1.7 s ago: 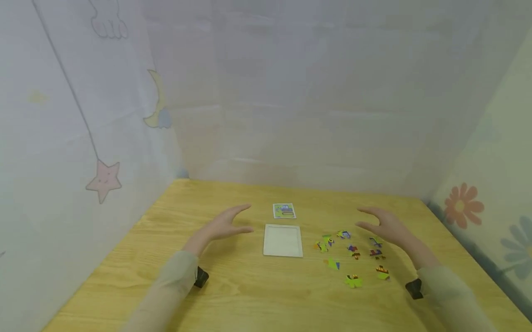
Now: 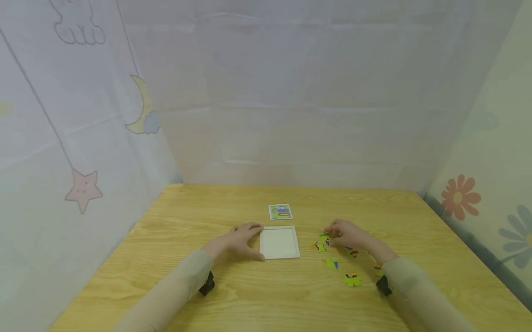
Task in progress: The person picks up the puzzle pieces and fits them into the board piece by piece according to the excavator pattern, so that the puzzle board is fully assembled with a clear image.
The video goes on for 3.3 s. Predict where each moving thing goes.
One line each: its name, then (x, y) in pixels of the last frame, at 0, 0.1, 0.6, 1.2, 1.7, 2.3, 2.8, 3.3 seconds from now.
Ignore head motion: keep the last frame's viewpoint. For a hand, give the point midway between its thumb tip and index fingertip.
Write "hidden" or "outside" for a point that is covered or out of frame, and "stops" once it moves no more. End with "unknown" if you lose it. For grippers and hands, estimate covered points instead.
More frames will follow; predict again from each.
green puzzle piece with dark markings: (325, 240) (325, 240) (326, 241) (331, 235) (331, 226) (325, 227) (316, 226) (307, 226)
right hand: (319, 237) (319, 238) (318, 242) (326, 231) (325, 223) (320, 223) (311, 222) (302, 221)

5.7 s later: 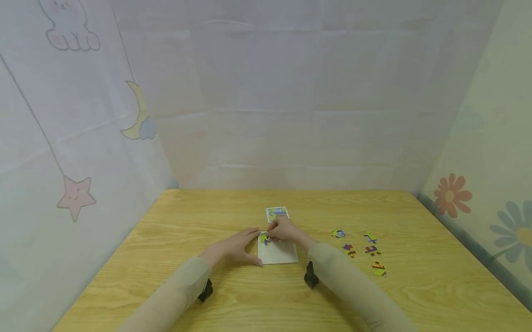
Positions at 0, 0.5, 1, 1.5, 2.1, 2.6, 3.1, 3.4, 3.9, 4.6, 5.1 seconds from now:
right hand: (261, 234) (261, 234) (259, 235) (260, 232) (269, 222) (289, 218) (309, 218) (319, 219) (327, 221) (330, 224) (332, 232)

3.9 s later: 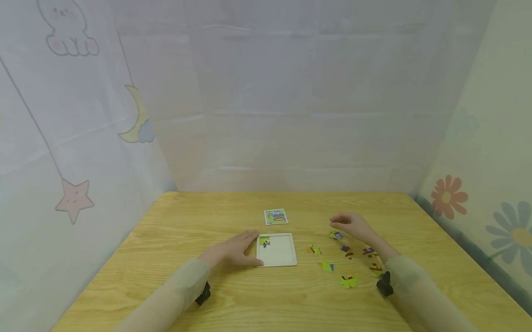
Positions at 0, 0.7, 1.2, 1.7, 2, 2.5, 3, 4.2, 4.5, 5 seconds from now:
green puzzle piece with blue cab window: (336, 236) (336, 236) (335, 235) (335, 234) (335, 232) (329, 227) (318, 228) (287, 231) (281, 233) (276, 235)
right hand: (324, 223) (328, 226) (329, 234) (331, 233) (331, 228) (327, 224) (316, 224) (284, 228) (278, 230) (273, 232)

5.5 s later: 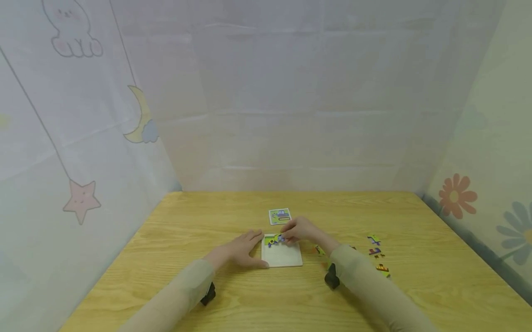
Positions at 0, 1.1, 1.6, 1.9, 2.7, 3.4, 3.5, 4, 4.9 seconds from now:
right hand: (275, 235) (274, 237) (274, 234) (276, 233) (291, 224) (325, 222) (332, 222) (350, 224) (363, 235)

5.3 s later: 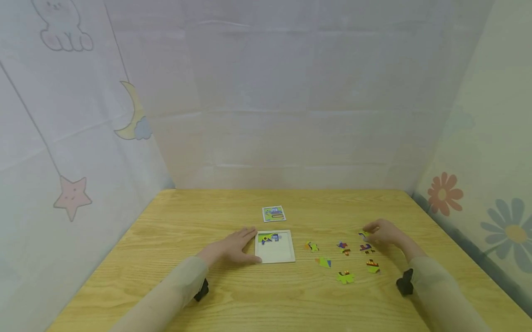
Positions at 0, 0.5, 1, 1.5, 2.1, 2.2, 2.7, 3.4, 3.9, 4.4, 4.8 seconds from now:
green puzzle piece with purple stripe: (365, 235) (364, 233) (356, 226) (339, 225) (319, 224) (315, 225) (300, 230) (289, 233) (285, 235) stops
right hand: (357, 235) (360, 232) (351, 220) (335, 219) (313, 220) (310, 221) (295, 226) (284, 228) (280, 231) stops

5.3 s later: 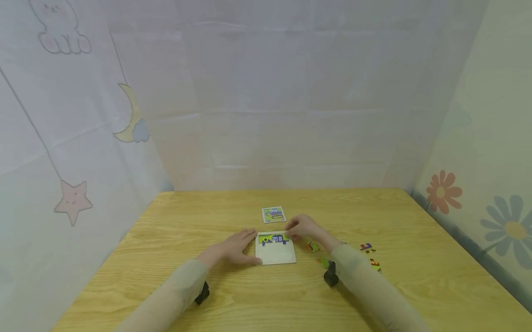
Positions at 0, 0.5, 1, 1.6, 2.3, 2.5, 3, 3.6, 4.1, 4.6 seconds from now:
right hand: (279, 233) (278, 233) (288, 228) (299, 229) (308, 235) (308, 236) (307, 239) (304, 247) stops

